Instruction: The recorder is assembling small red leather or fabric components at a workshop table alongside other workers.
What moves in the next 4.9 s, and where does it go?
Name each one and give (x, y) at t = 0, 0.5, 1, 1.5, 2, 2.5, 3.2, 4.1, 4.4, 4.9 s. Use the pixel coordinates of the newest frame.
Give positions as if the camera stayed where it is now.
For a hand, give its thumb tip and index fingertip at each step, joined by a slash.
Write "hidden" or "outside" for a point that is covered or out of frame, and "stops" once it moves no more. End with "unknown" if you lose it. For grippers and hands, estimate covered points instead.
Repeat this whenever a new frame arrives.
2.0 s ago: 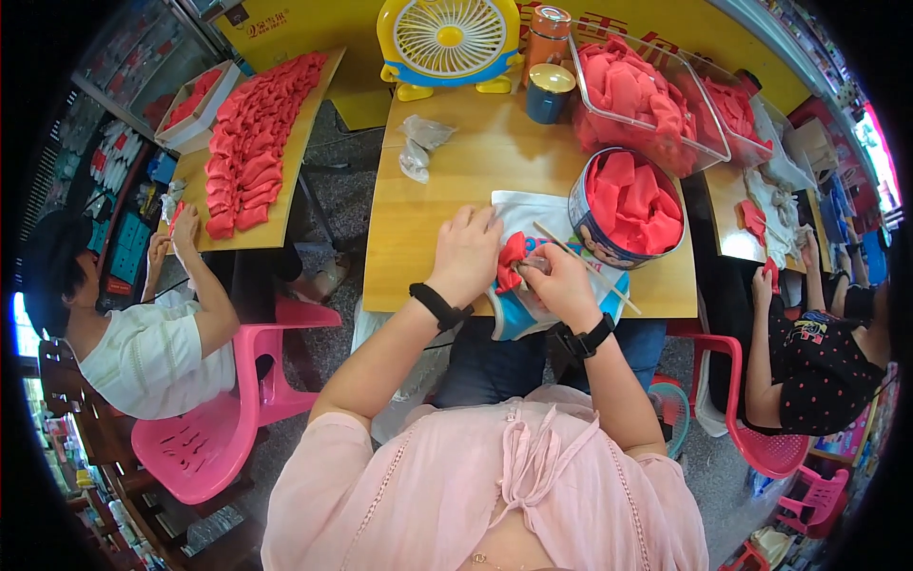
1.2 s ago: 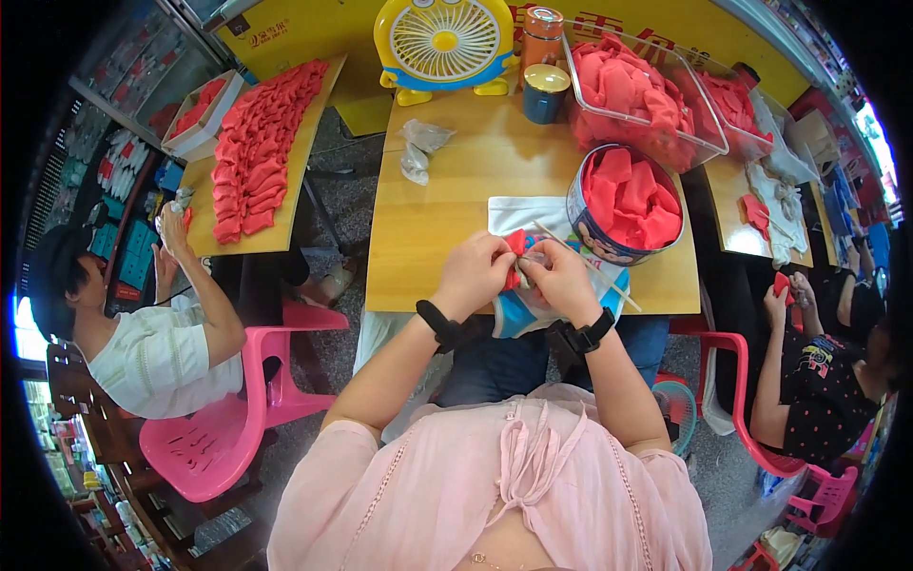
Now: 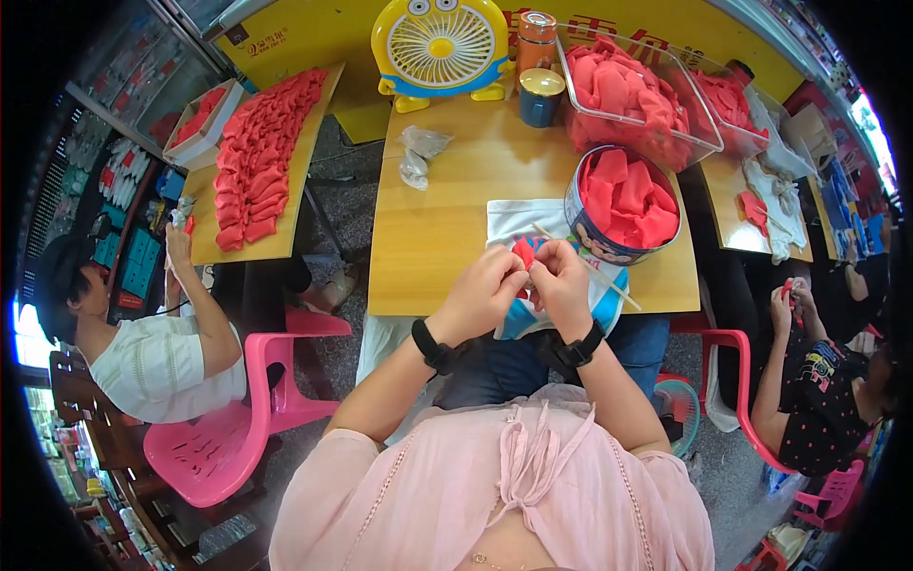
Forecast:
small red fabric pouch: (524, 260) (518, 268) (521, 265) (513, 261) (517, 265) (513, 269) (509, 287) (511, 269) (505, 279) (512, 281)
small gray plastic-wrapped packet: (526, 267) (524, 269) (525, 260) (526, 255) (517, 251) (520, 260) (519, 271) (499, 272) (500, 270) (513, 269)
left hand: (524, 276)/(517, 275) (515, 263)/(512, 263) (525, 289)/(519, 253) (511, 263)/(508, 251) (508, 266)/(503, 260) (507, 263)/(504, 259) (509, 265)/(508, 266) (490, 273)/(497, 263) (481, 275)/(487, 266) (490, 294)/(505, 272)
right hand: (528, 263)/(531, 255) (533, 271)/(528, 259) (531, 262)/(525, 257) (532, 263)/(533, 261) (526, 261)/(530, 261) (524, 274)/(524, 261) (525, 284)/(519, 279) (514, 277)/(514, 262) (528, 274)/(527, 262) (533, 277)/(530, 271)

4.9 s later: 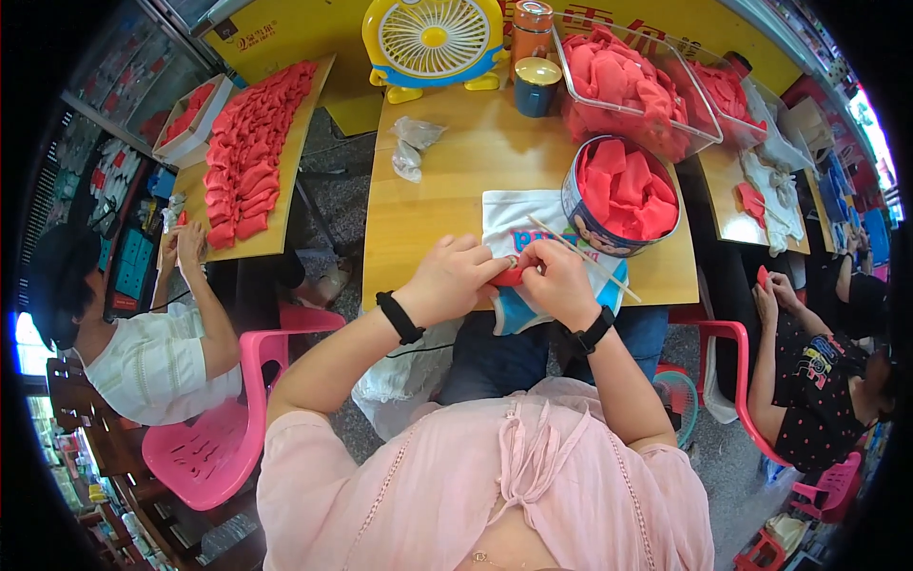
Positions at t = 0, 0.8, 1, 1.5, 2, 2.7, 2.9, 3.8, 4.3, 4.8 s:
small red fabric pouch: (508, 274) (506, 272) (509, 274) (498, 267) (503, 262) (512, 276) (517, 252) (543, 337) (568, 361) (578, 351)
left hand: (486, 287)/(501, 265) (495, 285)/(494, 274) (493, 286)/(494, 278) (475, 276)/(473, 271) (484, 262)/(483, 249) (496, 247)/(510, 240) (510, 268)/(515, 236) (531, 361)/(541, 305) (554, 370)/(559, 347) (561, 367)/(558, 356)
right hand: (530, 269)/(527, 263) (524, 284)/(514, 270) (522, 286)/(511, 271) (502, 290)/(494, 271) (508, 279)/(512, 259) (497, 302)/(502, 256) (507, 305)/(530, 246) (539, 381)/(561, 356) (604, 371)/(607, 350) (606, 318)/(606, 300)

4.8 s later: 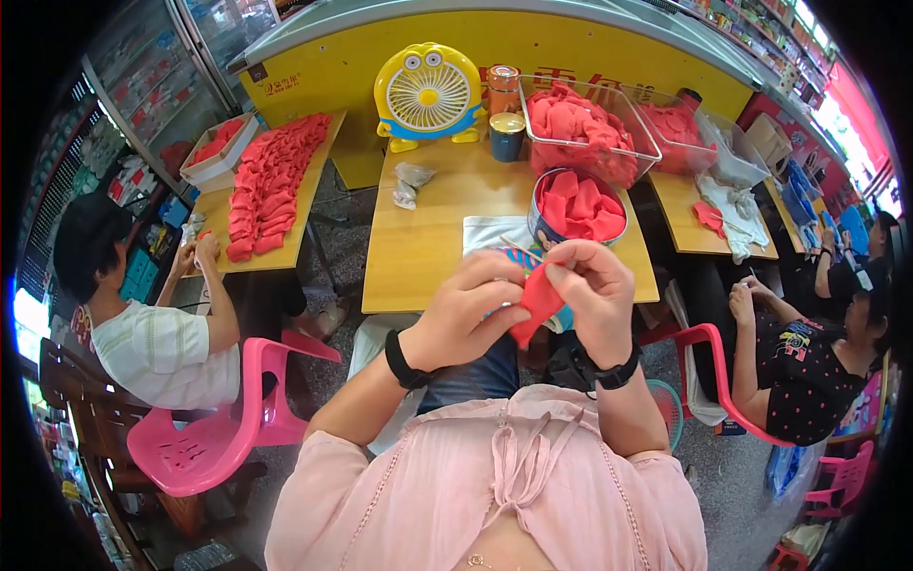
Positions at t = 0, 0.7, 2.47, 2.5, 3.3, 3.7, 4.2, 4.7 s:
small red fabric pouch: (536, 300) (522, 255) (516, 255) (515, 256) (494, 247) (499, 253) (491, 255) (507, 268)
left hand: (526, 319)/(521, 304) (519, 282)/(504, 272) (511, 271)/(506, 258) (509, 272)/(504, 258) (493, 249)/(496, 233) (487, 253)/(489, 238) (488, 255)/(485, 241) (494, 282)/(491, 269)
right hand: (554, 271)/(551, 254) (525, 252)/(522, 246) (524, 246)/(523, 231) (523, 248)/(522, 231) (511, 271)/(508, 246) (511, 270)/(514, 249) (511, 269)/(513, 247) (521, 273)/(519, 262)

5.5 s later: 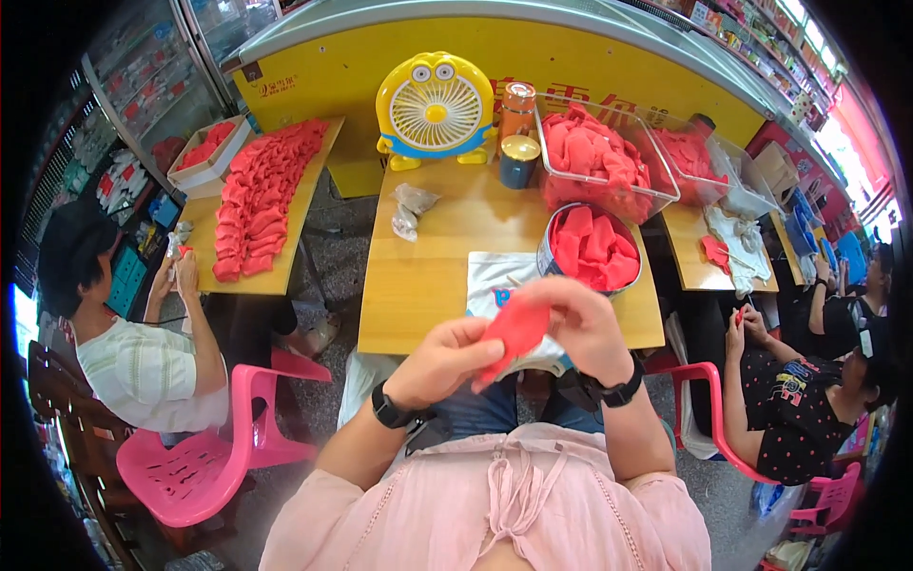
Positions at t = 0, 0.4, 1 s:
left hand: (495, 338)/(512, 342) (504, 340)/(512, 337) (527, 354)/(537, 360)
right hand: (540, 314)/(528, 292) (523, 301)/(516, 299) (535, 331)/(527, 313)

